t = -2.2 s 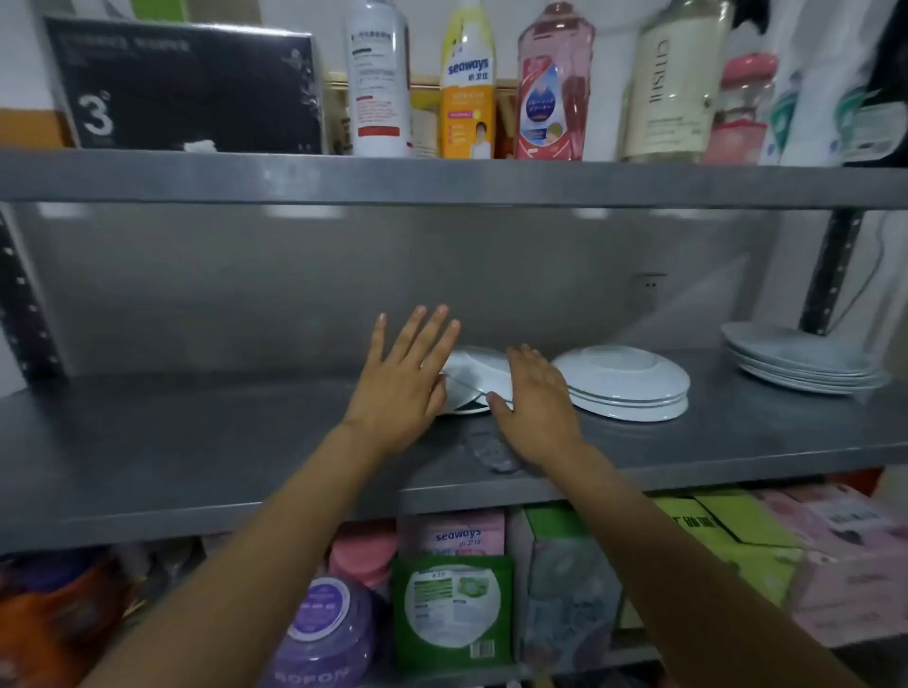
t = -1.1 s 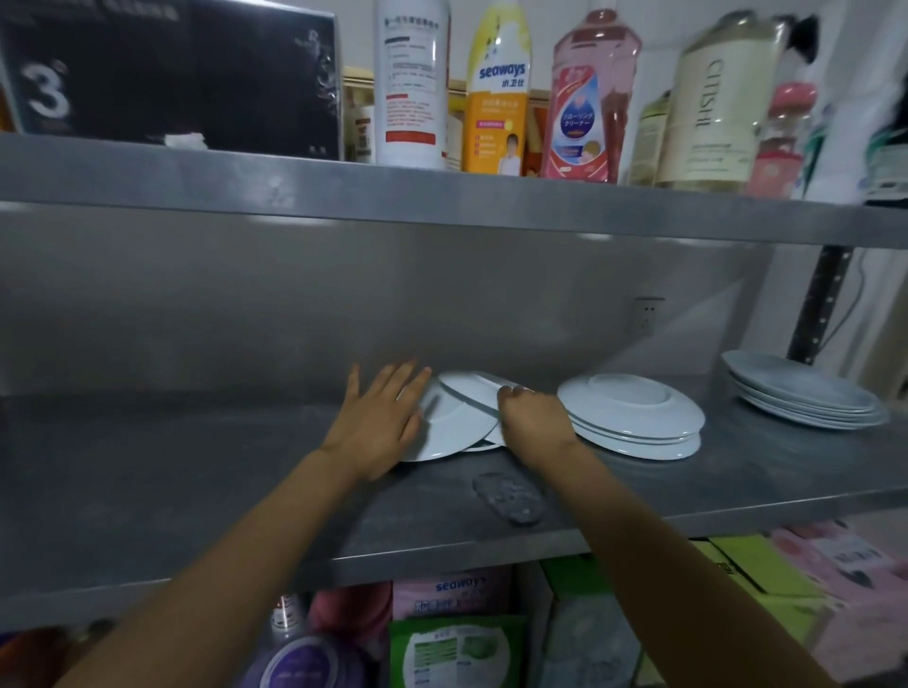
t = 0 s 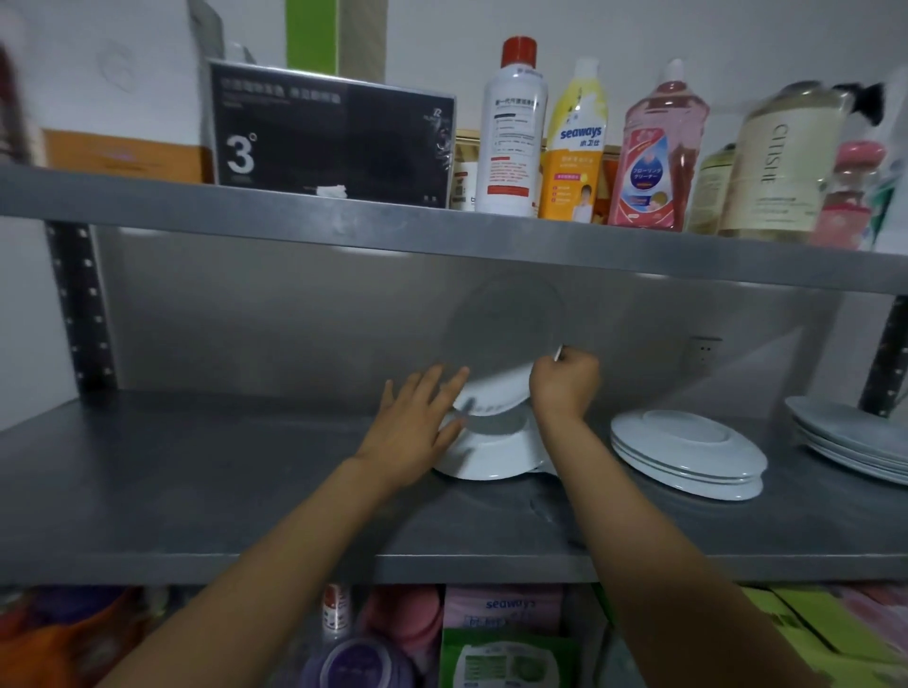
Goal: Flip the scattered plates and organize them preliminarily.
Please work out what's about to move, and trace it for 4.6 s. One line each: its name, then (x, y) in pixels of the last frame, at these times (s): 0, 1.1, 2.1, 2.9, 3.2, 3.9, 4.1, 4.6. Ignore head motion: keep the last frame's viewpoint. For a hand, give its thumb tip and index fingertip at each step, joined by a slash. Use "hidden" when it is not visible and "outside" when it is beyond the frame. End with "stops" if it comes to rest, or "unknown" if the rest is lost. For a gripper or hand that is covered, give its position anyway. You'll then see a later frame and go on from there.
white ceramic plate: (504, 345) (271, 448) (277, 435) (271, 442) stops
white ceramic plate: (490, 447) (490, 447) (490, 447) (492, 439) (491, 440) (460, 420) (444, 410) (366, 373)
left hand: (462, 415)/(461, 367) (260, 489)/(261, 485) (259, 471)/(260, 480) (478, 478)/(468, 429) (492, 491)/(477, 427) (403, 445)/(418, 419) (374, 436)/(396, 411) (322, 414)/(322, 385)
right hand: (551, 371)/(545, 376) (395, 425)/(392, 455) (483, 431)/(484, 452) (576, 442)/(562, 442) (586, 448)/(576, 454) (522, 450)/(514, 459) (497, 446)/(491, 457) (429, 429)/(429, 446)

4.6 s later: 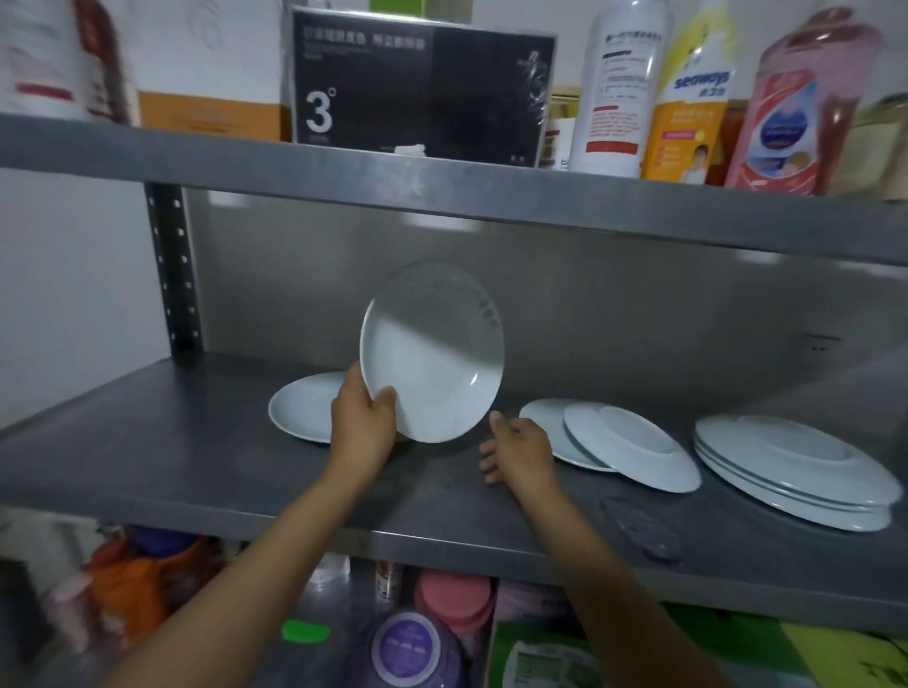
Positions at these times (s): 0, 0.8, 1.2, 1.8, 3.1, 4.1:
white ceramic plate: (431, 352) (367, 385) (345, 405) (355, 408) stops
white ceramic plate: (633, 445) (633, 445) (633, 445) (633, 445) (644, 444) (540, 388)
left hand: (387, 391)/(388, 361) (264, 403)/(238, 374) (268, 419)/(248, 379) (351, 409)/(354, 370) (620, 479)/(628, 442) (472, 395)/(484, 396)
right hand: (494, 415)/(493, 433) (423, 414)/(416, 413) (402, 428)/(397, 429) (439, 411)/(444, 419) (721, 489)/(712, 462) (593, 438)/(594, 427)

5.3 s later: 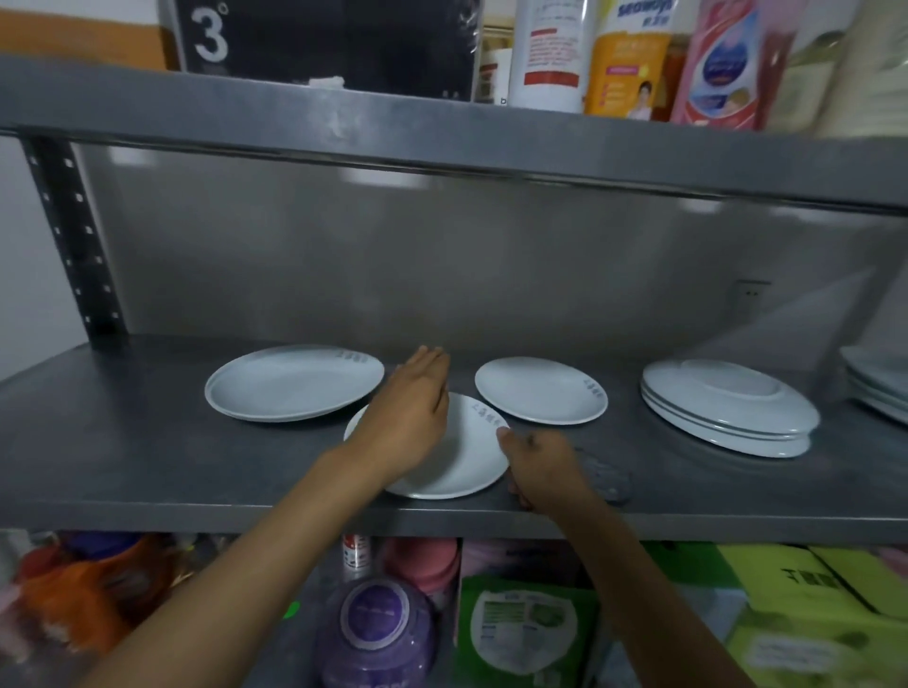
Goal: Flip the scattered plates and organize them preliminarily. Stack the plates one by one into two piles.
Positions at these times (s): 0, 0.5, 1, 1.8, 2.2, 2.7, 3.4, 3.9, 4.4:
white ceramic plate: (443, 448) (368, 462) stops
white ceramic plate: (541, 390) (552, 385) (562, 390) (556, 378) (485, 384) (456, 430) (434, 439) stops
left hand: (438, 382)/(447, 346) (544, 411)/(558, 403) (550, 433)/(572, 434) (541, 422)/(545, 421) (433, 441)/(467, 399) (356, 432)/(372, 374) (491, 446)/(505, 384) (724, 427)/(731, 377) (758, 441)/(737, 386)
right hand: (501, 427)/(511, 468) (639, 394)/(626, 403) (653, 418)/(642, 420) (621, 385)/(627, 372) (557, 417)/(552, 393) (525, 447)/(516, 425) (583, 420)/(598, 409) (789, 429)/(787, 394) (827, 436)/(833, 407)

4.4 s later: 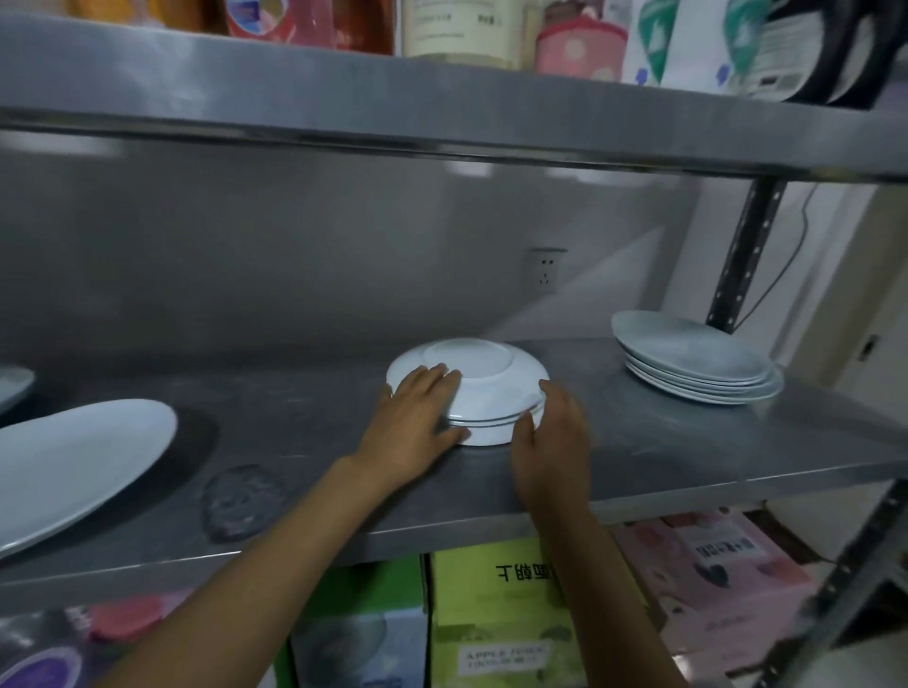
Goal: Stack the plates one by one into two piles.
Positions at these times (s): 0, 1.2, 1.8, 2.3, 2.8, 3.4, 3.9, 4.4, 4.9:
white ceramic plate: (470, 376) (366, 303) (178, 308) (8, 311) outside outside outside stops
left hand: (467, 429)/(455, 368) (283, 352)/(294, 346) (7, 375)/(36, 343) outside outside outside outside (203, 376)/(218, 306) (455, 444)/(436, 368)
right hand: (530, 417)/(542, 383) (420, 385)/(428, 354) (233, 377)/(214, 373) (23, 356)/(5, 348) outside outside (19, 336)/(39, 327) (302, 335)/(313, 321) (525, 401)/(527, 387)

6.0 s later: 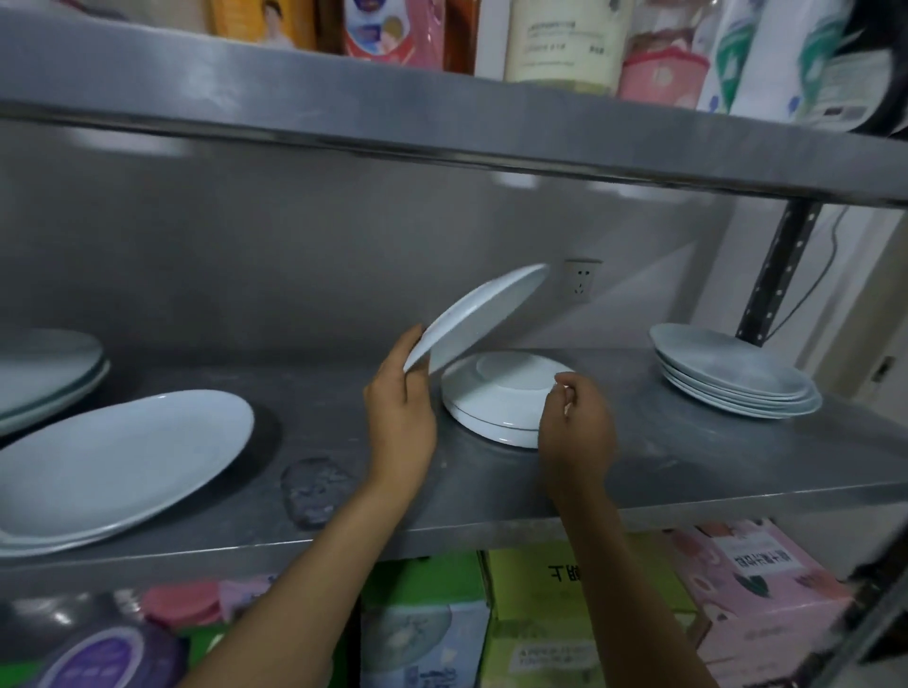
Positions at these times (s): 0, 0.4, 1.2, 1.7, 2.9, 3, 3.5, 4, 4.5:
white ceramic plate: (475, 318) (390, 297) (29, 428) (71, 467) (108, 460) stops
white ceramic plate: (509, 387) (509, 387) (509, 387) (509, 387) (509, 387) (509, 387) (511, 389) (481, 358) (430, 302)
left hand: (415, 365)/(426, 329) (287, 319)/(306, 309) outside outside (467, 409)/(457, 366) (506, 411)/(493, 365) (528, 431)/(498, 389) (432, 388)/(449, 350) (356, 338)/(374, 322)
right hand: (567, 388)/(558, 378) (441, 331)/(430, 335) (187, 357)/(180, 376) (204, 382)/(190, 394) (518, 386)/(511, 384) (547, 391)/(540, 389) (593, 412)/(583, 400) (579, 417)/(582, 389) (470, 342)/(488, 328)

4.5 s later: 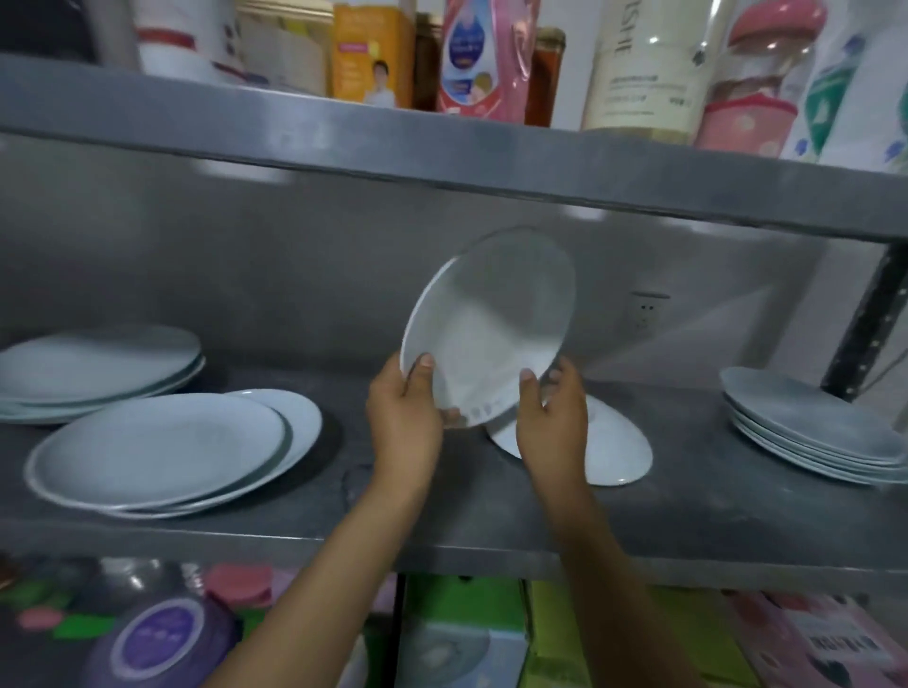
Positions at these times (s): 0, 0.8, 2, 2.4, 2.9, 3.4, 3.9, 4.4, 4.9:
white ceramic plate: (490, 326) (202, 297) (165, 362) (119, 354) stops
white ceramic plate: (596, 438) (596, 438) (596, 438) (596, 438) (547, 426) (532, 427) (541, 390) (457, 330) (295, 355)
left hand: (423, 357)/(440, 343) outside/(31, 319) outside/(0, 327) (311, 348)/(318, 309) (596, 459)/(560, 388) (584, 481)/(566, 431) (507, 454)/(523, 409) (407, 363)/(419, 358) (202, 369)/(159, 335)
right hand: (528, 369)/(546, 357) (257, 319)/(243, 321) (174, 354)/(176, 361) (346, 352)/(339, 343) (648, 457)/(629, 420) (640, 453)/(626, 426) (645, 450)/(635, 426) (507, 395)/(525, 378) (348, 382)/(338, 389)

